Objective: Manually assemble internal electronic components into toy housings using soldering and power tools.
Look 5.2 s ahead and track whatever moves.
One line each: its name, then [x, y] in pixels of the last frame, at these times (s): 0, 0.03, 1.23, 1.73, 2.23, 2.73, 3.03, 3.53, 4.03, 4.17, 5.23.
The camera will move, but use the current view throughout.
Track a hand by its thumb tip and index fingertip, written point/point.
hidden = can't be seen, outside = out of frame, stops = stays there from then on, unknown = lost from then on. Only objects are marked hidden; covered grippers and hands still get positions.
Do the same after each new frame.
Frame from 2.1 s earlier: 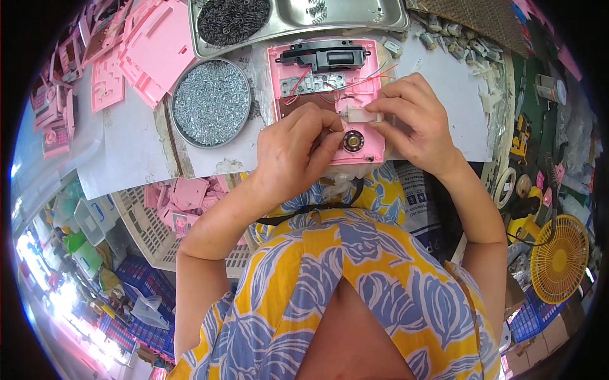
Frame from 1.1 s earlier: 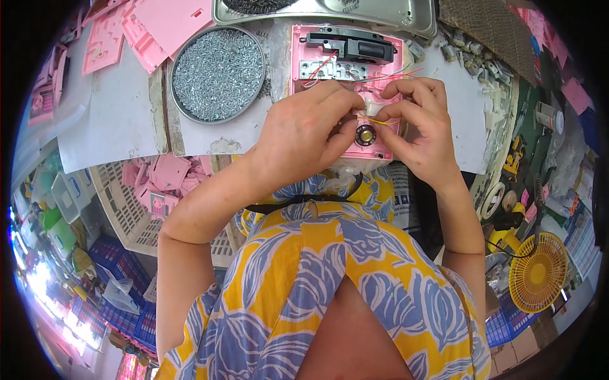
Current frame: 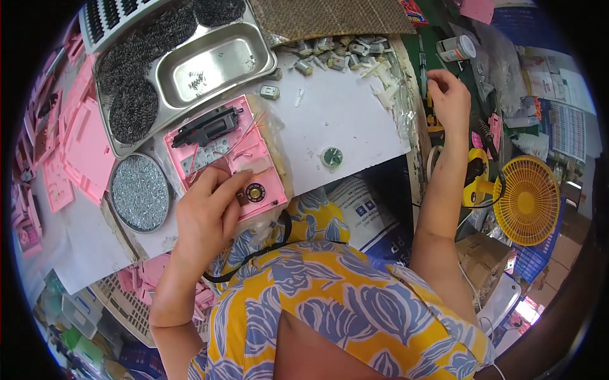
small silver DC motor: hidden hidden [349, 107] [341, 110] [381, 122] [338, 152] [340, 151] [296, 185] [293, 193] [290, 200] [298, 159]
left hand: [228, 198]/[247, 172] [227, 197]/[245, 171] [327, 118]/[324, 97] [326, 118]/[322, 116] [290, 35]/[277, 31] [281, 160]/[288, 143] [277, 206]/[283, 196] [283, 205]/[270, 176] [271, 203]/[265, 196] [267, 209]/[261, 200] [248, 152]/[243, 141]
right hand: [431, 81]/[431, 74] [429, 79]/[428, 72] [355, 112]/[355, 90] [337, 127]/[344, 91] [375, 138]/[378, 108] [340, 164]/[333, 141] [346, 163]/[338, 138] [305, 201]/[294, 162] [298, 204]/[295, 171] [295, 209]/[291, 185] [305, 166]/[301, 151]

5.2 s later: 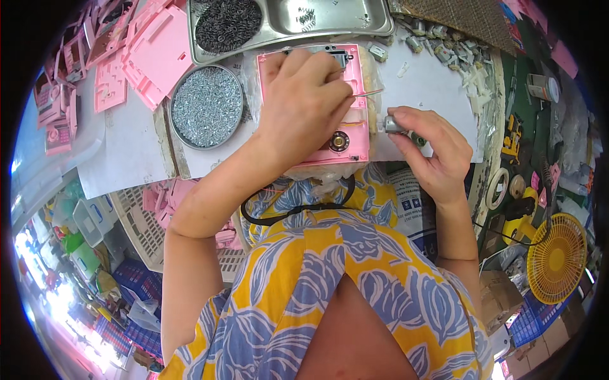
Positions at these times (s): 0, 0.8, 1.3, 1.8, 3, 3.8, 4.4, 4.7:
small silver DC motor: [393, 124] [352, 85] hidden hidden [351, 86] stops
black-handled soldering iron: [547, 179] hidden hidden hidden [547, 216] [438, 142] [428, 141] [444, 139]
left hand: [342, 101]/[342, 88] [300, 94]/[294, 87] [303, 98]/[303, 77] [306, 112]/[304, 104] [335, 95]/[334, 89] [342, 100]/[340, 90] stops
right hand: [394, 135]/[399, 118] [357, 95]/[357, 76] [327, 96]/[326, 87] [347, 103]/[346, 95] [550, 199]/[549, 198] [423, 141]/[436, 127] [411, 145]/[426, 127] [430, 142]/[446, 126]

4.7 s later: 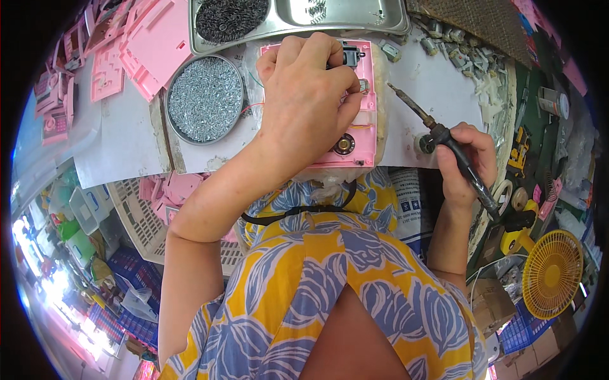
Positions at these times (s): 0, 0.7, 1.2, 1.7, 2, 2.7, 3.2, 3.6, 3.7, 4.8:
black-handled soldering iron: [453, 149] [462, 143] [436, 138] [436, 133] [452, 135] [477, 131] [463, 115] [405, 64] [384, 51] [432, 111]
left hand: [352, 97]/[350, 87] [355, 94]/[347, 85] [357, 88]/[350, 83] [357, 87]/[351, 82] [358, 87]/[351, 82] [273, 112]/[264, 100] [277, 106]/[270, 96] [321, 80]/[321, 71] [311, 77]/[314, 64] [319, 81]/[312, 76]
right hand: [438, 151]/[457, 135] [448, 147]/[467, 129] [424, 143]/[440, 126] [425, 133]/[440, 117] [443, 137]/[456, 118] [470, 132]/[487, 118] [452, 114]/[469, 96] [387, 74]/[395, 36] [355, 71]/[369, 18] [423, 119]/[431, 85]

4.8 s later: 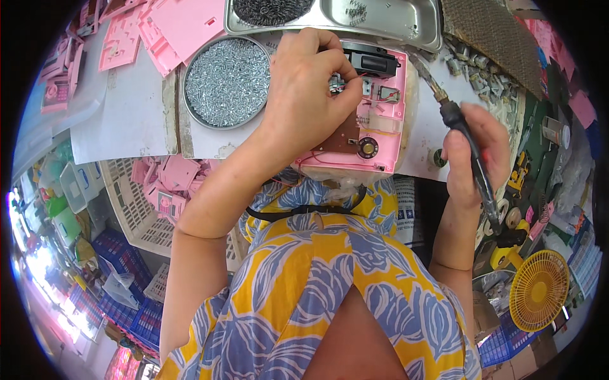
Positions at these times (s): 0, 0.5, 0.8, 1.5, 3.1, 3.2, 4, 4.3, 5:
black-handled soldering iron: [462, 130] [433, 142] [432, 143] [428, 140] [457, 148] [457, 148] [484, 169] [432, 134] [415, 131]
left hand: [352, 82]/[346, 76] [351, 81]/[345, 76] [353, 85]/[347, 81] [351, 79]/[346, 74] [349, 76]/[346, 72] [349, 76]/[345, 72] [379, 132]/[378, 126] [364, 127]/[361, 119] [370, 132]/[370, 124]
right hand: [453, 136]/[463, 106] [424, 149]/[432, 125] [423, 149]/[429, 127] [412, 141]/[416, 121] [447, 152]/[455, 129] [447, 152]/[456, 129] [476, 171]/[488, 150] [408, 141]/[429, 104] [394, 134]/[415, 99]

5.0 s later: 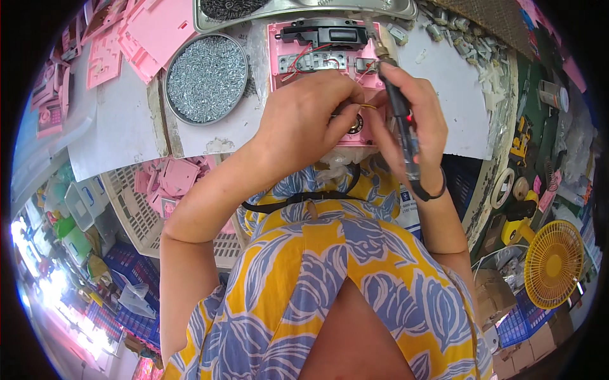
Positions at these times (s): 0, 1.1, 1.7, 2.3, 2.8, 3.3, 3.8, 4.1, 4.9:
black-handled soldering iron: [398, 100] [433, 175] [428, 177] [442, 182] [437, 181] [443, 187] [446, 183] [435, 178] [431, 178]
left hand: [352, 107]/[351, 100] [351, 117]/[354, 109] [350, 116]/[354, 110] [350, 115]/[355, 109] [355, 115]/[359, 107] [355, 116]/[359, 106] [353, 114]/[358, 107] [347, 117]/[357, 109] [348, 120]/[357, 114]
right hand: [377, 106]/[390, 65] [421, 176]/[423, 154] [412, 174]/[415, 155] [430, 183]/[435, 159] [424, 182]/[429, 160] [435, 187]/[439, 166] [436, 186]/[442, 164] [424, 181]/[426, 159] [412, 182]/[417, 155]

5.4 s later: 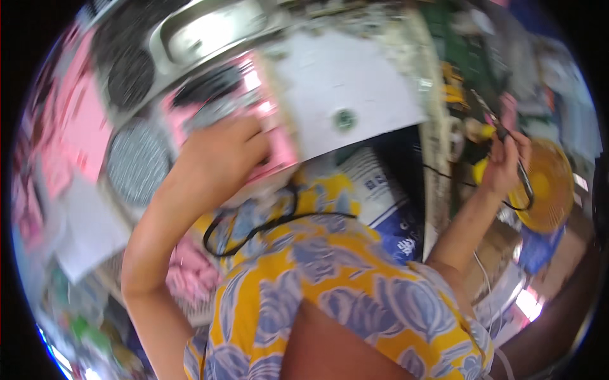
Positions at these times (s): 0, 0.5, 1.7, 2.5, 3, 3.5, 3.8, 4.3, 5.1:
black-handled soldering iron: [508, 142] [518, 136] [503, 118] stops
left hand: [255, 158]/[257, 151] [257, 150]/[265, 138] [244, 114]/[259, 93] [236, 114]/[251, 95] [236, 119]/[255, 95] [228, 127]/[235, 111] [233, 169]/[247, 117] [225, 191]/[248, 135] [220, 145]/[190, 94]
right hand: [508, 142]/[511, 134] [511, 123]/[509, 123] [295, 90]/[291, 75] [271, 90]/[285, 84] [279, 90]/[287, 92] [274, 99]/[284, 101] outside outside [321, 131]/[323, 78]

